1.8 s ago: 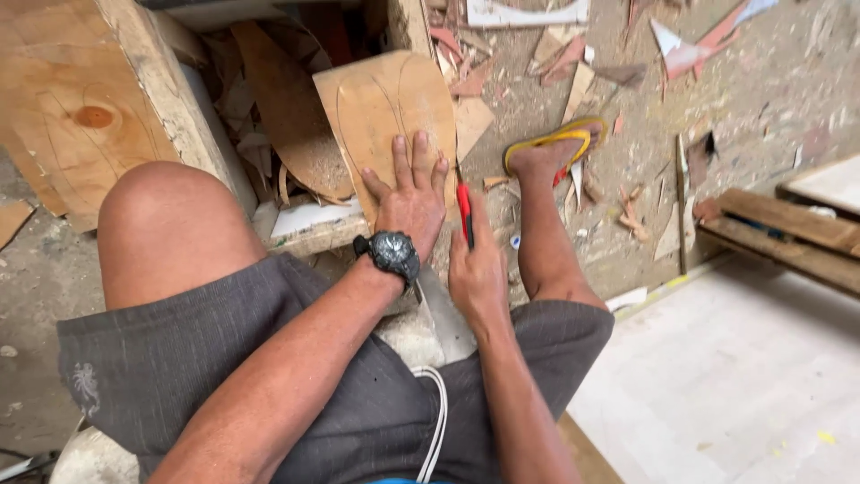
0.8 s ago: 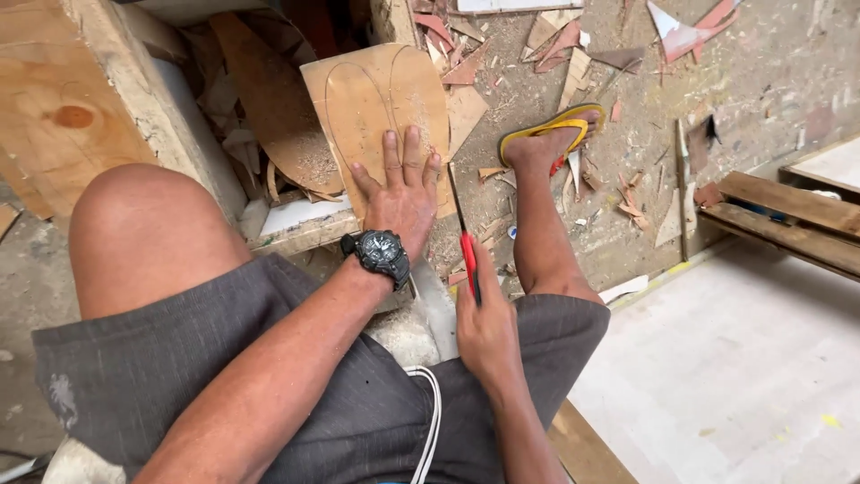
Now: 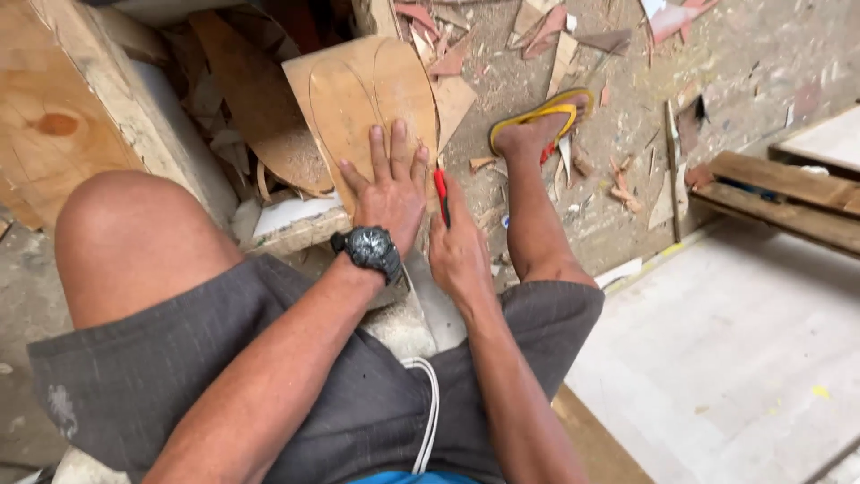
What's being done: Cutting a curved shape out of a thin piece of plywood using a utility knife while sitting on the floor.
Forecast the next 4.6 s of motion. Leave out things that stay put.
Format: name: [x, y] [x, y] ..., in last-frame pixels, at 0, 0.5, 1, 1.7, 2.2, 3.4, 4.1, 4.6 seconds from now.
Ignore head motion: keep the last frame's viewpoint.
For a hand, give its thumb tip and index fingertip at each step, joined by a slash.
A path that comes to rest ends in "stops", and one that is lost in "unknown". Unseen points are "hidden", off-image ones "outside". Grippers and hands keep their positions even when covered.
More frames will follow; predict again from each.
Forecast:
thin plywood piece with traced curved outlines: [368, 116] [366, 113] [361, 105] [360, 108] [359, 97] [363, 104] [374, 129] [372, 182]
narrow hand saw with red and black handle: [439, 181] [442, 207] [442, 189] [439, 197] [444, 197] [454, 234] [552, 240] [593, 269]
left hand: [393, 184]/[422, 148] [392, 186]/[423, 145] [389, 181]/[416, 135] [386, 186]/[414, 139] [392, 181]/[418, 132] [394, 159]/[417, 123] [382, 129]/[370, 48] [358, 151]/[332, 134]
right hand: [434, 212]/[441, 167] [437, 241]/[446, 193] [438, 227]/[447, 180] [435, 239]/[445, 190] [442, 238]/[449, 188] [442, 258]/[450, 222] [526, 293]/[563, 253] [558, 302]/[597, 279]

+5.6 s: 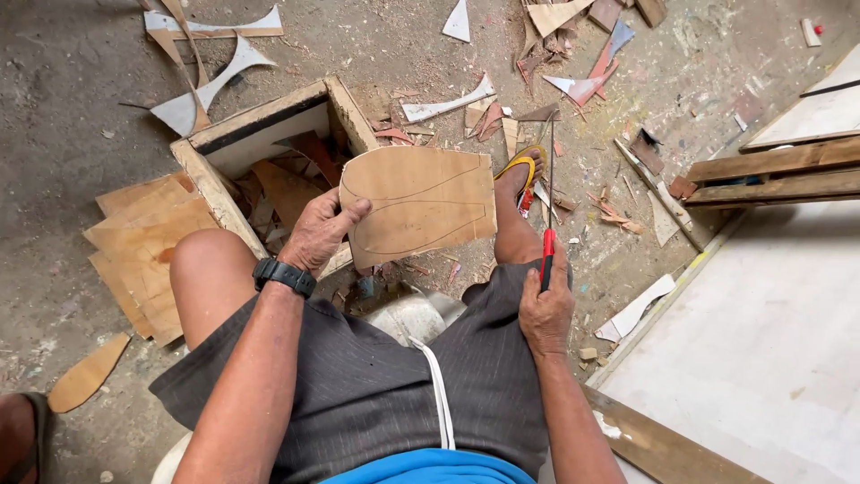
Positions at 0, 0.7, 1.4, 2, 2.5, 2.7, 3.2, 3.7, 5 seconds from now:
thin plywood piece with traced curved outlines: [418, 204] [385, 219] [385, 230] [399, 242] stops
narrow hand saw with red and black handle: [550, 231] [561, 232] [562, 235] [485, 224] [454, 220] [453, 221] [448, 214] [445, 213] [441, 167]
left hand: [369, 202]/[369, 198] [345, 224]/[318, 199] [334, 225]/[315, 200] [416, 208]/[399, 198] [418, 207]/[407, 205] [421, 205]/[406, 206] stops
right hand: [532, 267]/[559, 235] [541, 272]/[570, 239] [544, 272]/[571, 240] [488, 265]/[495, 227] [460, 257]/[460, 221] [461, 256]/[461, 222] [455, 244]/[453, 213] [449, 238]/[450, 206] [446, 195]/[446, 168]

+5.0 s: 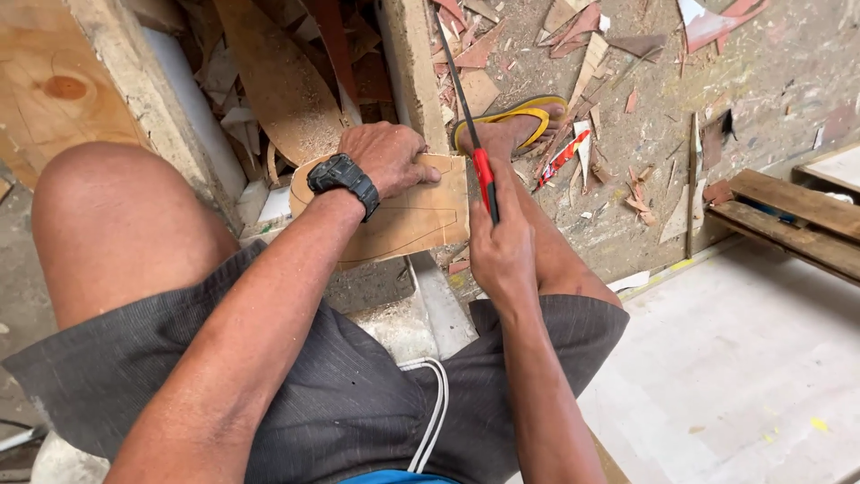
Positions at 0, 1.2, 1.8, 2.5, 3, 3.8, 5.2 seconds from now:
narrow hand saw with red and black handle: [480, 155] [457, 180] [488, 199] [466, 242] [466, 226] [458, 181] [455, 185]
right hand: [476, 202]/[486, 154] [451, 224]/[463, 177] [477, 253]/[489, 201] [466, 290]/[473, 236] [465, 266]/[470, 213] [454, 221]/[463, 171] [449, 233]/[459, 183]

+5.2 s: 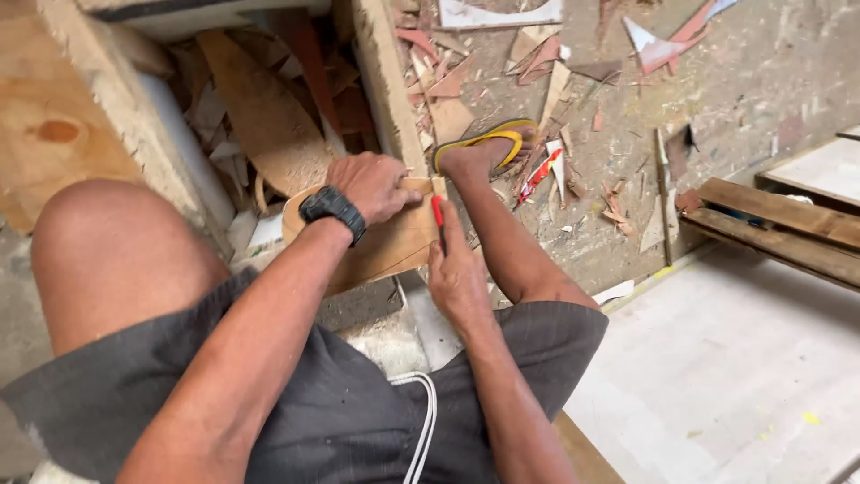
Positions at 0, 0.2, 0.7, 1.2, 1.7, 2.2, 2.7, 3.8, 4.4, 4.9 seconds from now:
thin plywood piece with traced curved outlines: [372, 234] [367, 236] [372, 241] [369, 241] [376, 230] [366, 238] [367, 235] [362, 222] stops
narrow hand saw with red and black handle: [437, 206] [437, 212] [438, 215] [452, 259] [459, 252] [435, 219] [452, 256] [460, 273] [456, 259] [430, 207]
left hand: [414, 198]/[389, 200] [412, 198]/[391, 198] [414, 201]/[391, 198] [416, 201]/[389, 202] [416, 196]/[399, 187] [410, 199]/[387, 191] [411, 202]/[389, 196] [412, 200]/[375, 181] stops
right hand: [434, 251]/[440, 203] [438, 257]/[441, 206] [437, 254]/[440, 204] [455, 309]/[463, 255] [459, 308]/[460, 252] [441, 258]/[440, 209] [455, 309]/[460, 257] [464, 324]/[469, 268] [462, 305]/[461, 249] [438, 253]/[438, 203]

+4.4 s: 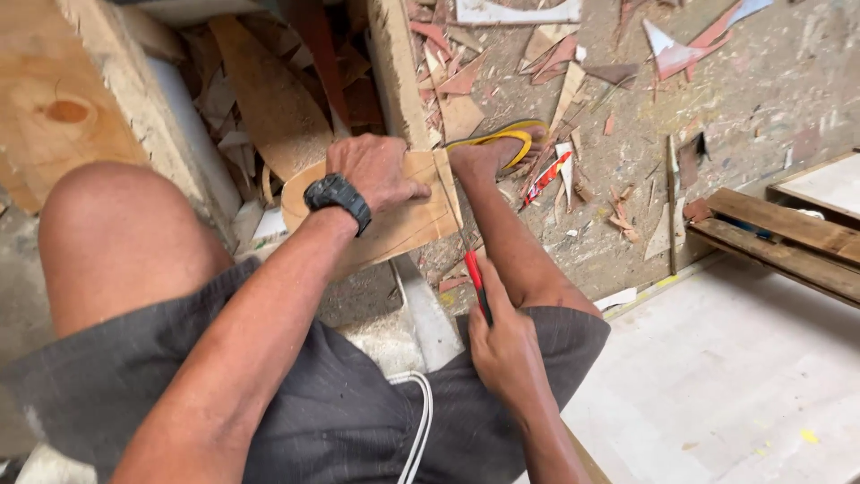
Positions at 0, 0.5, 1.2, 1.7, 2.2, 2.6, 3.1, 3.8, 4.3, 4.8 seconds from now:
thin plywood piece with traced curved outlines: [376, 214] [373, 218] [375, 211] [376, 203] [368, 208] [387, 219] [409, 212] [437, 191] [439, 191] [455, 168]
narrow hand saw with red and black handle: [470, 258] [445, 205] [451, 212] [476, 256] [444, 197] [460, 189] [506, 175] [487, 225] [466, 208] [458, 182]
left hand: [426, 190]/[397, 169] [428, 197]/[397, 174] [432, 189]/[398, 166] [430, 187]/[397, 163] [423, 184]/[397, 155] [438, 182]/[405, 163] [423, 167]/[403, 168] [413, 145]/[404, 164] [413, 137]/[404, 151] [405, 116]/[381, 84]
right hand: [474, 304]/[475, 248] [452, 251]/[454, 201] [453, 257]/[457, 208] [477, 307]/[481, 255] [445, 233]/[449, 185] [456, 233]/[471, 185] [497, 232]/[516, 180] [478, 279]/[502, 236] [454, 257]/[477, 214] [451, 234]/[468, 193]

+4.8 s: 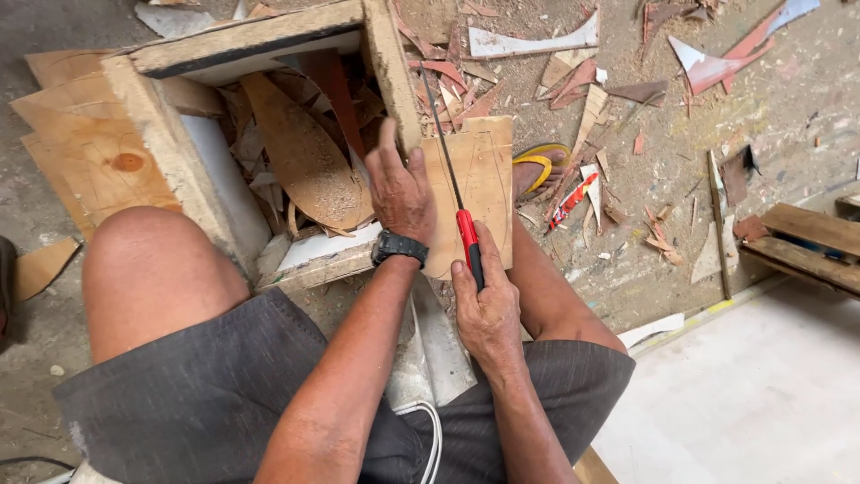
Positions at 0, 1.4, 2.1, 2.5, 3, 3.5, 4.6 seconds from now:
narrow hand saw with red and black handle: [464, 214] [508, 132] [510, 127] [475, 187] [459, 227] [432, 181] [435, 179]
left hand: [412, 151]/[389, 123] [411, 148]/[378, 114] [405, 134]/[373, 118] stops
right hand: [458, 265]/[475, 223] [498, 166]/[522, 140] [495, 163]/[522, 135] [482, 239]/[502, 188] [466, 280]/[473, 236] [438, 224]/[438, 179] [440, 215]/[440, 171]

